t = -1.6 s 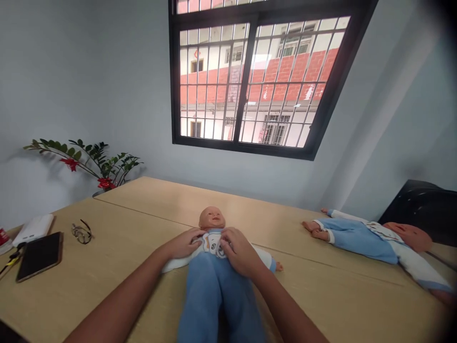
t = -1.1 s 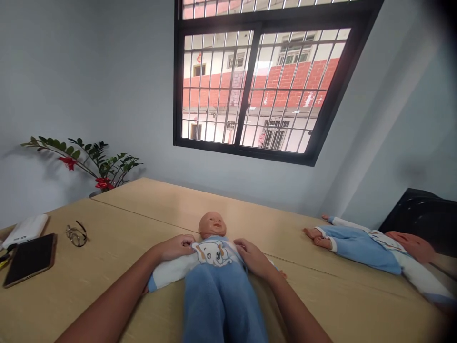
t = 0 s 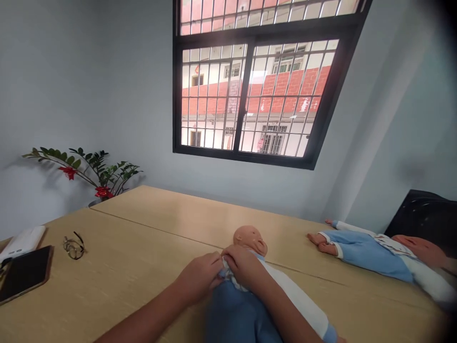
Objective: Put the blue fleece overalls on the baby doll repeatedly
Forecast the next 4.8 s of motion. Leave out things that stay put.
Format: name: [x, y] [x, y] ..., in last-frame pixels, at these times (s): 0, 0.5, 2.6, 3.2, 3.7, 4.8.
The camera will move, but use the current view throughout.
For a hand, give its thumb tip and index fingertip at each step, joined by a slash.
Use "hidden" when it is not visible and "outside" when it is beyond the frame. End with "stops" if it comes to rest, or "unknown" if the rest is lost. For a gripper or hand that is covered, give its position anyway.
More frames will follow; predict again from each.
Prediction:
baby doll in white top: [246, 288] [250, 296] [281, 278] [279, 280] [258, 292] [268, 301]
blue fleece overalls: [236, 310] [239, 317] hidden hidden [162, 252] [261, 257]
left hand: [219, 279]/[222, 273] [219, 289]/[222, 281] unknown
right hand: [227, 258]/[220, 260] [237, 277]/[231, 270] [278, 246]/[275, 246] [278, 248]/[274, 246] [239, 259]/[238, 254] [372, 293]/[340, 290]

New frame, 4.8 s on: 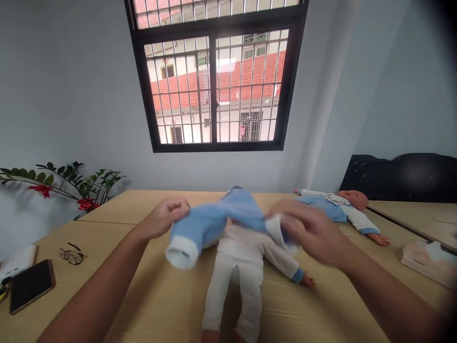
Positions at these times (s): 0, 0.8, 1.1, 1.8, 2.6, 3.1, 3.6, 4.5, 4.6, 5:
blue fleece overalls: [225, 217] [231, 285] [227, 294] [229, 300] [228, 296] [229, 295] [229, 290] [239, 298] [241, 306] [242, 305]
left hand: [190, 208]/[181, 218] [222, 263]/[225, 242] [217, 272]/[215, 255] [220, 280]/[220, 260] [218, 284]/[216, 279] [208, 276]/[219, 278] [201, 248]/[217, 257] [212, 318]/[223, 301] [211, 319]/[226, 305] [218, 299]/[233, 276]
right hand: [274, 216]/[263, 221] [227, 240]/[232, 245] [223, 259]/[224, 252] [226, 259]/[225, 259] [223, 255]/[220, 258] [220, 258]/[218, 258] [219, 277]/[210, 255] [232, 244]/[224, 269] [228, 267]/[231, 283] [232, 250]/[229, 266]

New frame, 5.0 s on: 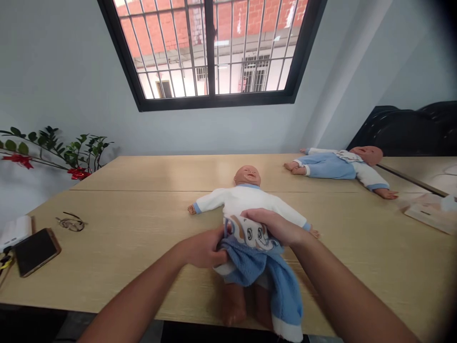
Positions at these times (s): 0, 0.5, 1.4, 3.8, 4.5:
baby doll in white top: [246, 209] [248, 210] [253, 193] [249, 193] [256, 190]
blue fleece overalls: [257, 265] [272, 299] [269, 289] [245, 229] [256, 210]
left hand: [231, 259]/[244, 237] [246, 296]/[253, 284] [246, 295]/[252, 291] [214, 208]/[208, 205] [226, 229]/[219, 214]
right hand: [245, 214]/[242, 229] [234, 228]/[228, 231] [247, 195]/[249, 193] [251, 204]/[249, 197] [248, 206]/[244, 200]

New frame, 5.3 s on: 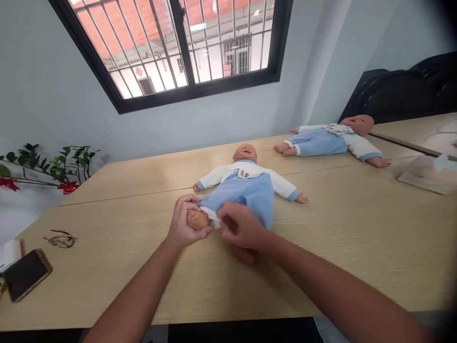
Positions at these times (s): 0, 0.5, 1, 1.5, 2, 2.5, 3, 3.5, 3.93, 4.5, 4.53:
blue fleece overalls: [246, 197] [246, 197] [243, 200] [241, 203] [243, 205] [244, 210] [242, 210] [241, 213] [240, 205] [237, 210] [237, 210]
left hand: [213, 226]/[200, 209] [206, 234]/[207, 215] [211, 233]/[214, 224] [224, 252]/[218, 239] [224, 210]/[224, 198] [239, 192]/[234, 182] [251, 185]/[251, 189] [252, 202]/[249, 197] [248, 190]/[249, 177] [244, 185]/[248, 177] [245, 189]/[248, 181]
right hand: [224, 223]/[223, 223] [221, 217]/[223, 221] [219, 232]/[220, 234] [251, 178]/[251, 169] [254, 180]/[250, 177] [248, 186]/[245, 184] [261, 170]/[258, 181] [272, 163]/[269, 175] [249, 178]/[245, 183] [243, 190]/[241, 193] [243, 187]/[243, 193]

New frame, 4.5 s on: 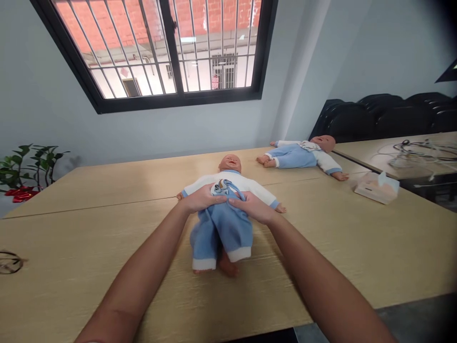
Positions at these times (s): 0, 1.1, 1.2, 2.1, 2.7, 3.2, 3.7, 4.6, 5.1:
blue fleece overalls: [221, 221] [215, 220] [213, 220] [215, 224] [216, 223] [213, 211] [221, 222] [228, 237] [231, 227]
left hand: [229, 200]/[232, 191] [222, 201]/[228, 193] [219, 197]/[226, 192] [223, 222]/[223, 214] [223, 226]/[227, 214] [222, 194]/[221, 192] [218, 230]/[227, 225] [225, 229]/[212, 222] [217, 230]/[225, 231]
right hand: [228, 198]/[227, 203] [223, 210]/[214, 201] [222, 217]/[212, 209] [222, 204]/[218, 197] [224, 205]/[218, 199] [239, 222]/[247, 235] [249, 205]/[247, 211] [234, 215]/[245, 195] [237, 221]/[244, 205]

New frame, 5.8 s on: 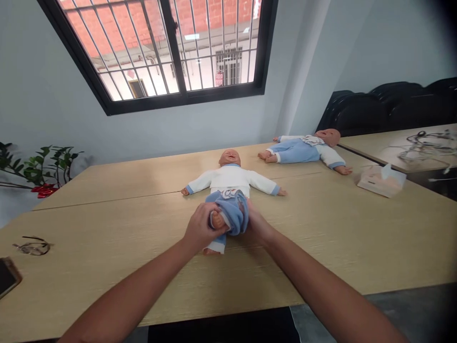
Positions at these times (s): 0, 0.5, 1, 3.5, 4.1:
baby doll in white top: [231, 187] [228, 187] [227, 188] [220, 193] [225, 192]
blue fleece overalls: [228, 214] [230, 212] [231, 203] [226, 211] [229, 210]
left hand: [227, 224]/[218, 211] [223, 223]/[217, 208] [226, 233]/[223, 221] [198, 185]/[195, 184] [211, 207]/[215, 200]
right hand: [235, 203]/[231, 196] [247, 197]/[234, 203] [259, 187]/[264, 185] [238, 256]/[241, 243] [240, 250]/[239, 241]

